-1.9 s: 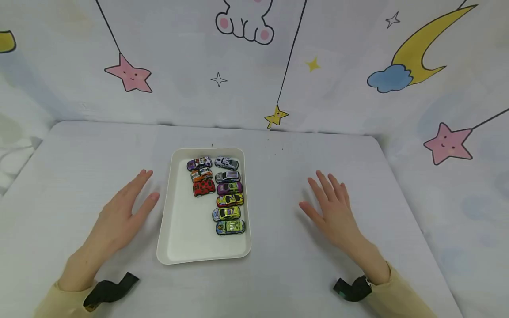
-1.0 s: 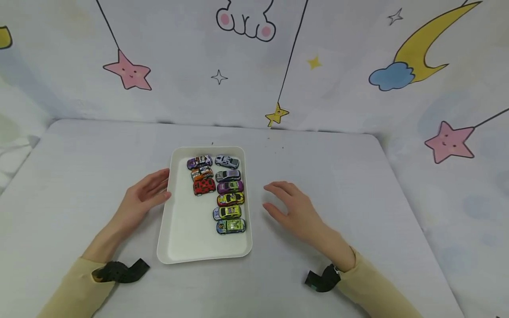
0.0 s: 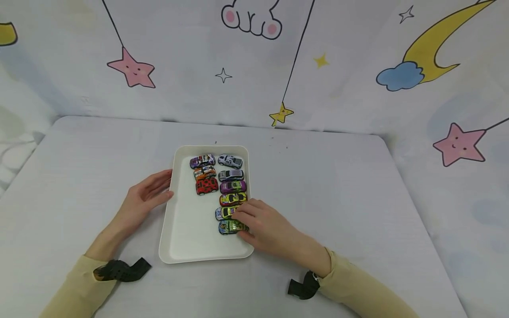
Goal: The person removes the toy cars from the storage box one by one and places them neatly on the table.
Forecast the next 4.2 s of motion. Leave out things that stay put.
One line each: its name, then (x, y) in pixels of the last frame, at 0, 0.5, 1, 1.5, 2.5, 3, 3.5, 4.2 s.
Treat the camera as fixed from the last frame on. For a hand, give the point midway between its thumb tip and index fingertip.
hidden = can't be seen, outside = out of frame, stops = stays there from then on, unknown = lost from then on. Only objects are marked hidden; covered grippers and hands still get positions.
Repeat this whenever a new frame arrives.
green and blue toy car: (232, 227) (233, 228) (231, 229) (234, 216) (269, 179) (273, 174) (275, 169) (276, 166)
right hand: (235, 226) (236, 230) (234, 230) (239, 218) (273, 179) (278, 174) (280, 169) (283, 166)

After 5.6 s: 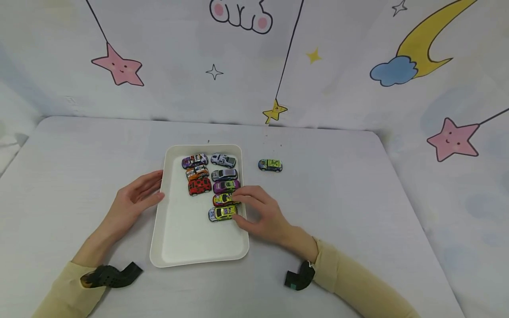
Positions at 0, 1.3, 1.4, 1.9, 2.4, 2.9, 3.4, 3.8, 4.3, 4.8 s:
yellow and white toy car: (223, 213) (223, 218) (223, 218) (221, 218) (223, 208) (230, 204) (244, 191) (256, 183) (269, 176) (271, 176)
right hand: (233, 209) (227, 220) (227, 221) (224, 220) (228, 214) (236, 206) (250, 191) (262, 182) (274, 177) (277, 176)

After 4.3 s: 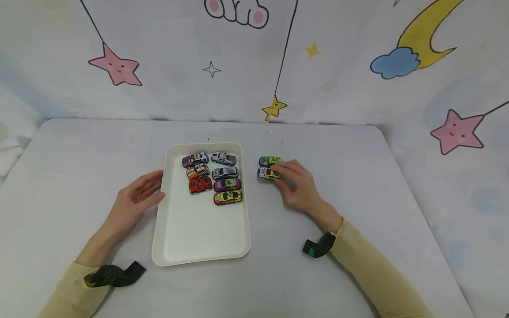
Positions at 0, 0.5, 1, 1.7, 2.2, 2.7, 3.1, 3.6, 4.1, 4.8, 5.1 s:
right hand: (275, 174) (277, 173) (276, 173) (278, 169) (259, 180) (227, 200) (225, 200) (222, 203) stops

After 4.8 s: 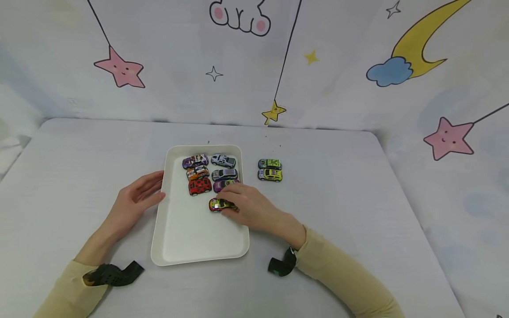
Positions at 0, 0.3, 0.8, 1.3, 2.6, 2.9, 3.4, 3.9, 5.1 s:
yellow toy car with red trim: (223, 205) (223, 205) (221, 202) (224, 198) (268, 187) (269, 186) stops
right hand: (219, 207) (219, 207) (218, 204) (222, 200) (267, 189) (268, 188) (269, 186) (272, 185) (231, 187)

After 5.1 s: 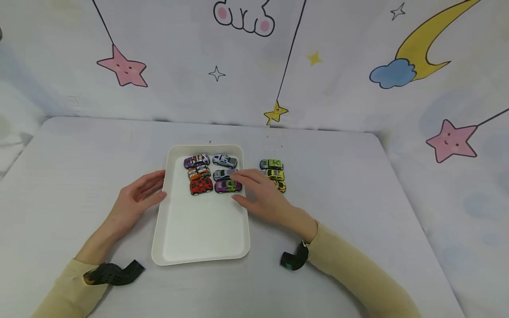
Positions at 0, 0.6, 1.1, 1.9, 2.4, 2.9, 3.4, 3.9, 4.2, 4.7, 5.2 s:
purple and green toy car: (228, 186) (226, 187) (225, 189) (224, 191) (223, 188) (233, 177) (261, 171) (286, 167) (295, 168) stops
right hand: (233, 188) (226, 188) (225, 188) (224, 189) (225, 186) (236, 177) (264, 171) (289, 167) (299, 166) stops

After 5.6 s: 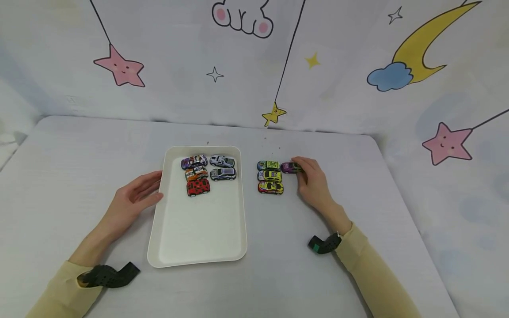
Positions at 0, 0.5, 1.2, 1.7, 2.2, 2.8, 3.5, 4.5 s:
right hand: (297, 165) (298, 166) (275, 175) (241, 187) (220, 178) stops

